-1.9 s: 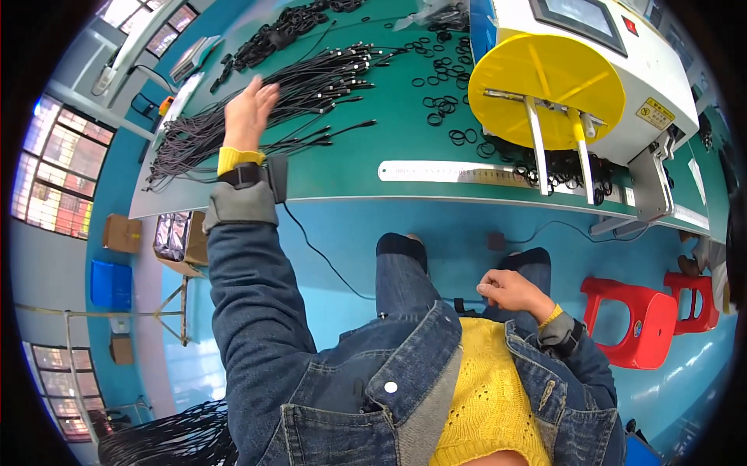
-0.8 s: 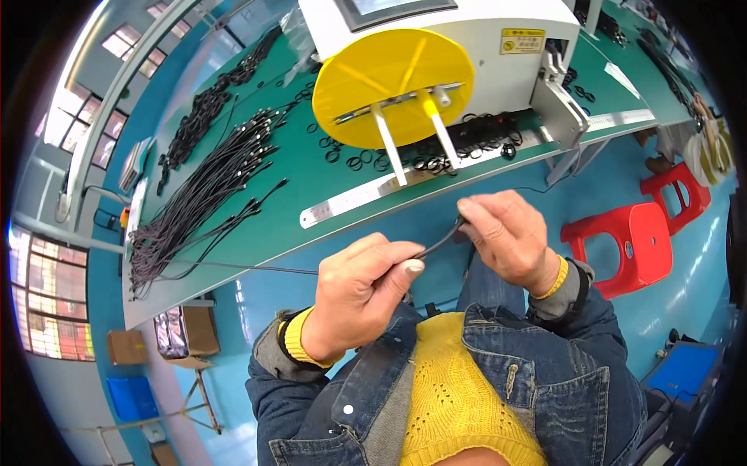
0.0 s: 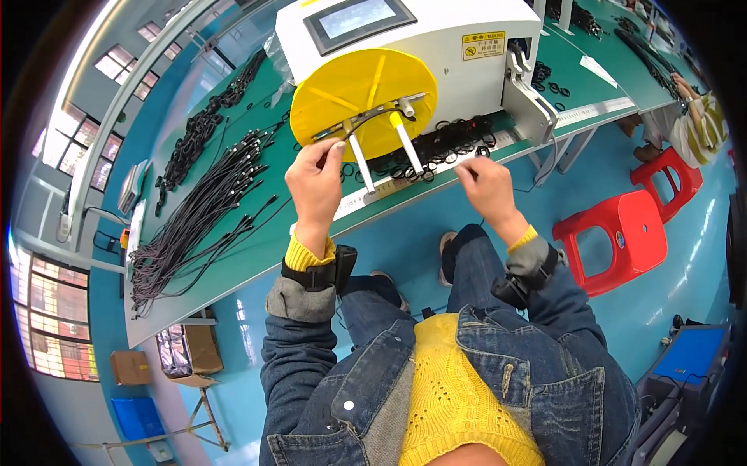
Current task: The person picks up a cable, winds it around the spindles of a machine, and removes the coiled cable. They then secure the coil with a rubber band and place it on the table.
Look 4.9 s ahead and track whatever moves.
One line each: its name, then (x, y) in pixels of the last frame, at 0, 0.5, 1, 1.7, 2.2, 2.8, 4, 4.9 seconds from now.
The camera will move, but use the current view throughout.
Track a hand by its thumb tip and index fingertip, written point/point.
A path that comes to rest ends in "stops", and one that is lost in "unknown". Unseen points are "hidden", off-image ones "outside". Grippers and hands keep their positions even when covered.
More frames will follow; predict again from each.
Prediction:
black cable: (280, 210) (369, 145) (382, 152) (385, 150) (393, 158) (430, 234) (412, 267) (402, 250)
left hand: (339, 147)/(337, 143) (344, 172)/(341, 157) (364, 176)/(354, 147) (383, 167)/(358, 132) (391, 164)/(378, 152) (430, 250)/(410, 243) (427, 284)/(424, 283) (420, 255)/(417, 263)
right hand: (461, 169)/(462, 167) (458, 214)/(459, 212) (452, 209)/(453, 207) (393, 169)/(411, 103) (389, 162)/(407, 128) (420, 216)/(437, 200) (413, 268)/(404, 267) (433, 183)/(433, 175)

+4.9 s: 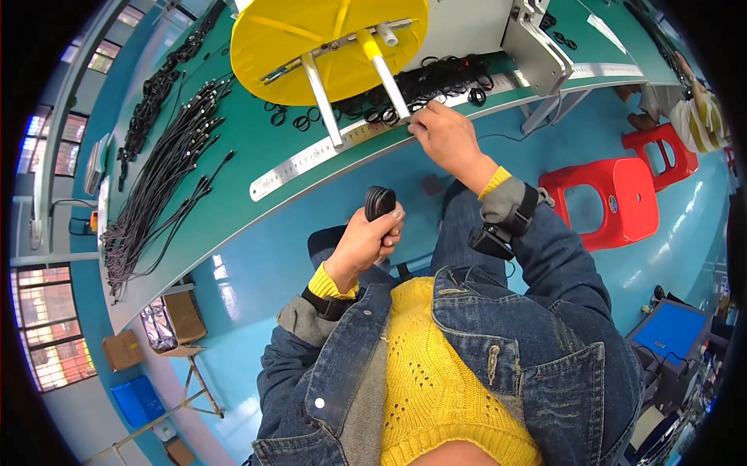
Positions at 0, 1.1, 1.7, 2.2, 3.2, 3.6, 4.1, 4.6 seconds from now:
black cable: (379, 204) (366, 176) (382, 209) (384, 217) (392, 242) (332, 220) (267, 197) hidden
black rubber band: (413, 126) (392, 175) (422, 172) (400, 190) hidden hidden hidden hidden
left hand: (401, 212)/(397, 221) (388, 178)/(393, 181) (404, 217)/(407, 220) (398, 229)/(406, 231) (417, 260)/(412, 252) (422, 248)/(414, 239) (252, 178)/(280, 194) (186, 210)/(182, 201)
right hand: (417, 127)/(417, 118) (399, 171)/(400, 178) (424, 176)/(403, 159) (416, 206)/(382, 179) (373, 223)/(390, 222) (370, 225)/(392, 211) (429, 221)/(438, 227) (429, 222)/(436, 228)

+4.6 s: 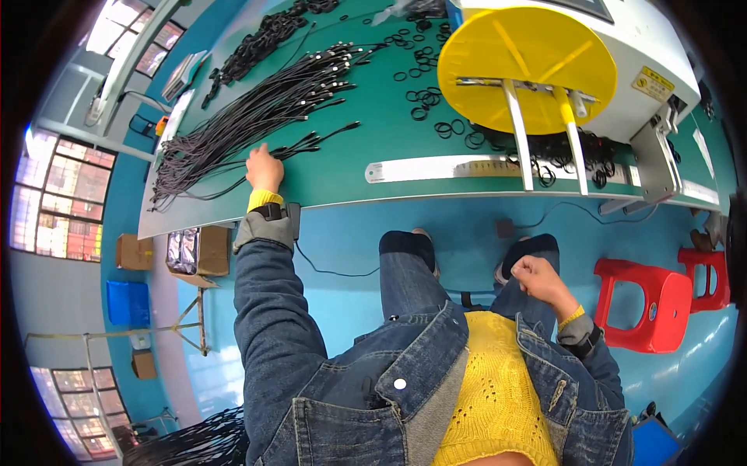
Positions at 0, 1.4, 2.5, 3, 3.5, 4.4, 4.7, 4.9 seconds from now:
black cable: (247, 170) (342, 214) (323, 210) (327, 214) (480, 114) (502, 122) (502, 129) (505, 131)
left hand: (272, 157)/(271, 147) (616, 273)/(609, 267) (503, 95)/(499, 91) (476, 114)/(476, 104) (488, 142)/(489, 120) (530, 145)/(510, 93) (538, 149)/(521, 95) (539, 147)/(532, 114)
right hand: (512, 271)/(514, 277) (656, 233)/(666, 216) (557, 109)/(563, 109) (564, 207)/(564, 206) (545, 226)/(543, 227) (549, 159)/(591, 107) (536, 169)/(567, 103) (533, 166)/(561, 117)

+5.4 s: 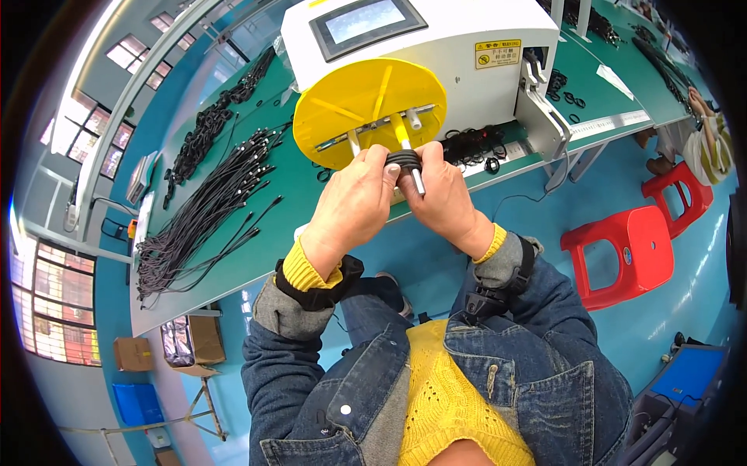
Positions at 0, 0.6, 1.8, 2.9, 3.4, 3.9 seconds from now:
black cable: (403, 162) (417, 287) (428, 285) (405, 243) (403, 190) (397, 226)
black rubber band: hidden hidden hidden (438, 175) (440, 174) (438, 236)
left hand: (395, 174)/(383, 171) (425, 286)/(416, 266) (442, 304)/(447, 294) (425, 250)/(425, 251) (425, 186)/(425, 189) (422, 231)/(421, 231)
right hand: (400, 177)/(415, 157) (421, 284)/(428, 271) (432, 274)/(429, 267) (442, 171)/(444, 170) (443, 166)/(442, 170) (441, 241)/(432, 242)

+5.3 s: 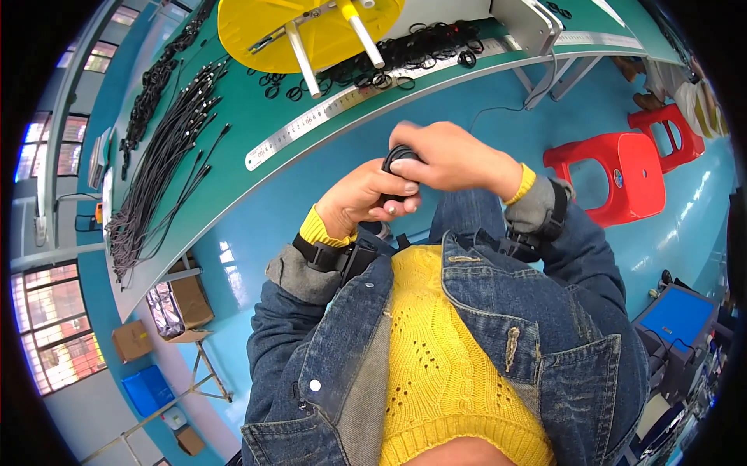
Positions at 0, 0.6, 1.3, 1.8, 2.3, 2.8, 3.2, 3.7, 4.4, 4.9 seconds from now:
black cable: (400, 163) (395, 155) (393, 159) (391, 157) (396, 176) (399, 190) (388, 182) (315, 202) hidden hidden
black cable: hidden hidden hidden hidden hidden hidden hidden (158, 215) (165, 223) (160, 231)
left hand: (406, 178)/(412, 173) (391, 168)/(397, 163) (403, 170)/(404, 164) (400, 158)/(407, 160) (415, 193)/(407, 185) (424, 210)/(412, 195) (396, 185)/(404, 196) (285, 170)/(316, 192) (209, 171)/(207, 171) (193, 180)/(191, 181)
right hand: (400, 154)/(403, 147) (404, 143)/(411, 136) (401, 158)/(404, 141) (401, 152)/(403, 140) (398, 168)/(398, 163) (389, 163)/(404, 165) (379, 151)/(398, 168) (431, 208)/(444, 216) (424, 201)/(433, 205) (433, 198)/(441, 203)

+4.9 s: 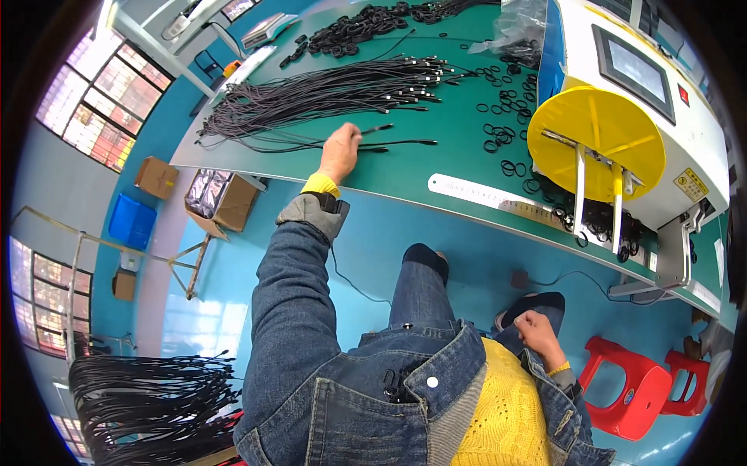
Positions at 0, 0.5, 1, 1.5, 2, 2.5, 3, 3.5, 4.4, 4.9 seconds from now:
black cable: (298, 147) (394, 265) (504, 184) (503, 172) (489, 169) (608, 193) (634, 213) (619, 206) (622, 217) (574, 274)
left hand: (362, 138)/(359, 136) (549, 290)/(560, 284) (574, 193)/(571, 184) (572, 158)/(568, 153) (553, 159)/(553, 148) (557, 193)/(564, 173) (594, 206)/(609, 182) (589, 214)/(592, 178) (600, 214)/(587, 200) (566, 279)/(551, 269)
right hand: (517, 320)/(518, 327) (581, 297)/(598, 280) (611, 228)/(617, 229) (611, 201)/(613, 215) (577, 293)/(577, 300) (566, 293)/(565, 299) (597, 238)/(598, 239) (599, 226)/(611, 216) (590, 211)/(613, 201) (562, 273)/(578, 266)

